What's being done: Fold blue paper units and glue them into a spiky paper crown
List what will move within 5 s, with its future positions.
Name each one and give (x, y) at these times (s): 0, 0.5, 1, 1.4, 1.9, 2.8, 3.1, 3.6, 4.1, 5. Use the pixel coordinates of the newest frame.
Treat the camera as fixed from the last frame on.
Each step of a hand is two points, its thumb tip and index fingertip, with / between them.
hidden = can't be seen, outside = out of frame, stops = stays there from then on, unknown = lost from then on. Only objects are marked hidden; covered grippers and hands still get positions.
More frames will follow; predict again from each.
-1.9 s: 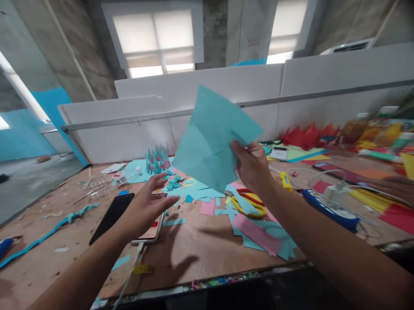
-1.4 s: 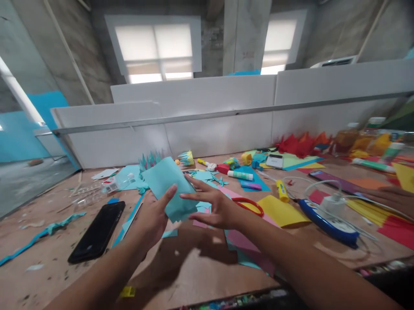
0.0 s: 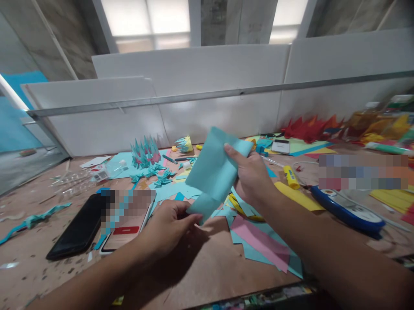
light blue paper sheet: (217, 171) (196, 208) (196, 203) (196, 204) (196, 204) (188, 203) (187, 200) (191, 218) (170, 188) (177, 186)
left hand: (204, 216)/(201, 224) (187, 196)/(193, 191) (193, 199)/(196, 193) (193, 199)/(197, 193) (193, 199)/(197, 192) (186, 188)/(186, 186) (182, 183)/(183, 183) (204, 182)/(198, 173) (173, 153)/(165, 158) (144, 184)/(159, 172)
right hand: (225, 143)/(227, 144) (191, 180)/(193, 179) (189, 184)/(188, 184) (188, 186)/(188, 183) (189, 184)/(188, 185) (204, 162)/(203, 168) (197, 174)/(198, 173) (193, 185)/(191, 188) (193, 184)/(196, 187) (230, 156)/(230, 167)

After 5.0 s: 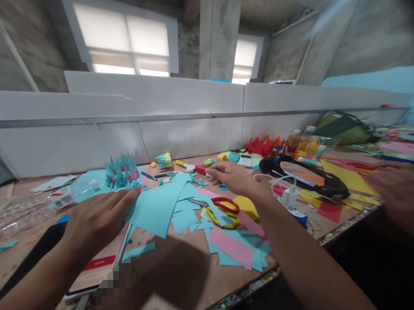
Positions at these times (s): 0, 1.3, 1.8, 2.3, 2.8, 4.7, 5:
light blue paper sheet: (157, 205) (115, 175) (114, 176) (115, 175) (118, 175) (176, 239) (168, 201)
scissors with red and yellow handles: (215, 209) (182, 215) (179, 221) (179, 220) (180, 217) (196, 186) (206, 184)
left hand: (123, 207)/(139, 193) (131, 189)/(117, 202) (132, 189)/(117, 201) (132, 191)/(117, 202) (135, 192)/(120, 205) (150, 228)/(163, 207) unknown
right hand: (204, 174)/(205, 183) (194, 204)/(181, 230) (191, 217)/(178, 240) (191, 217)/(179, 240) (194, 206)/(180, 238) (189, 203)/(190, 200) (184, 199)/(195, 196)

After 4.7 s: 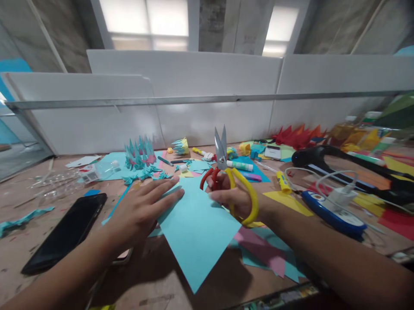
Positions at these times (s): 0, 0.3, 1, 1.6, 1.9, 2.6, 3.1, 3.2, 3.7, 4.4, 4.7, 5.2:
light blue paper sheet: (196, 228) (188, 186) (136, 158) (145, 159) (147, 159) (174, 175) (138, 157) (138, 157) (136, 156) (140, 157) (156, 164) (168, 172)
scissors with red and yellow handles: (224, 172) (234, 172) (209, 211) (211, 209) (215, 203) (220, 184) (212, 210) (211, 210) (211, 210) (212, 209) (218, 200) (224, 186)
right hand: (213, 191)/(213, 188) (206, 186)/(218, 184) (212, 206)/(203, 233) (218, 201)/(205, 232) (229, 189)/(209, 225) (204, 201)/(209, 196) (218, 209)/(205, 232) (218, 210)/(205, 232) (217, 208)/(206, 233) (218, 208)/(206, 232) (223, 193)/(208, 223) (234, 174)/(216, 205)

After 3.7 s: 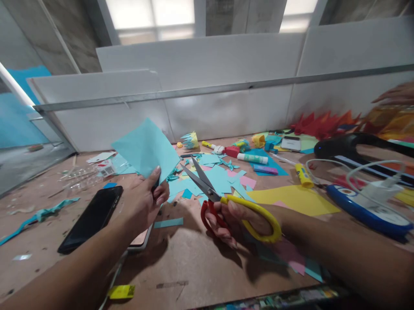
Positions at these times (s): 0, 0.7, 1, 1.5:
light blue paper sheet: (146, 150) (150, 151) (166, 158) (177, 166)
scissors with red and yellow handles: (223, 203) (224, 202) (231, 194) (237, 179)
left hand: (164, 169)/(150, 182) (169, 172)/(157, 186) (174, 181)/(173, 196) (185, 186)/(180, 206)
right hand: (230, 201)/(218, 227) (231, 202)/(218, 226) (236, 187)/(220, 216) (248, 166)/(229, 199)

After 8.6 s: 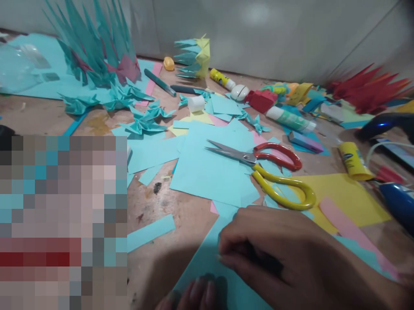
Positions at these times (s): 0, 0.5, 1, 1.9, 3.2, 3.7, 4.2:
light blue paper sheet: (207, 263) (224, 266) (243, 269) hidden hidden hidden hidden
scissors with red and yellow handles: (262, 166) (262, 166) (262, 166) (263, 167) (275, 255) (274, 260) (265, 250)

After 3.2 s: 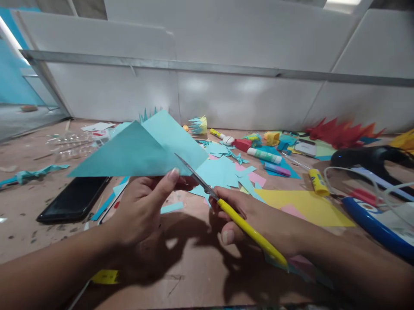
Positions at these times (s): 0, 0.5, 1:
left hand: (176, 171)/(189, 180) (178, 175)/(193, 189) (178, 176)/(193, 188)

